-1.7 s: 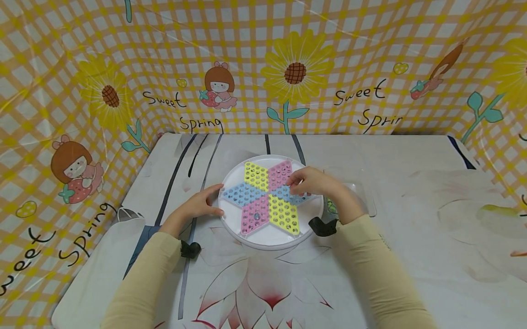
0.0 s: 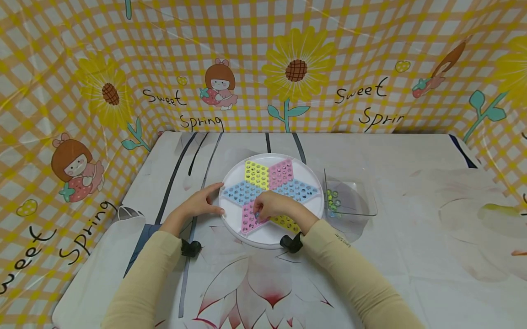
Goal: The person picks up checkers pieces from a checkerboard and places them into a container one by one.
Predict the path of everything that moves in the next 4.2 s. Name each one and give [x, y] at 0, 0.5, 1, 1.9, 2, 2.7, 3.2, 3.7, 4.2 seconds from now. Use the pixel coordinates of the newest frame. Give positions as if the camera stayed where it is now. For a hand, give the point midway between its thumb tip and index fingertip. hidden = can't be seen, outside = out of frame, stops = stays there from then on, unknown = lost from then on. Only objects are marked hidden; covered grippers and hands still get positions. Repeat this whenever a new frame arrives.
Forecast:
clear blue glass marble: [258, 216] [258, 215] [260, 211] [279, 195] [283, 191] [303, 184] [320, 180] [338, 178] [350, 180]
right hand: [271, 217] [271, 217] [274, 213] [294, 197] [297, 194] [317, 187] [333, 182] [349, 179] [360, 181]

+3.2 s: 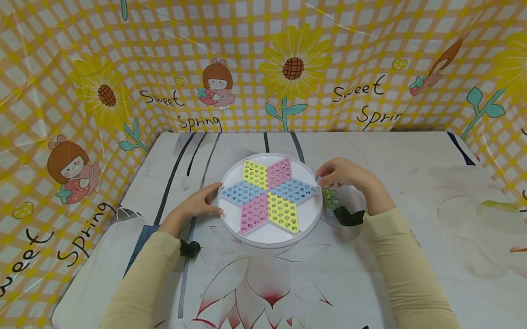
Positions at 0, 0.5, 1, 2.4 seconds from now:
clear blue glass marble: [318, 179] [336, 177] [349, 178] [348, 196]
right hand: [331, 181] [347, 178] [358, 179] [374, 177]

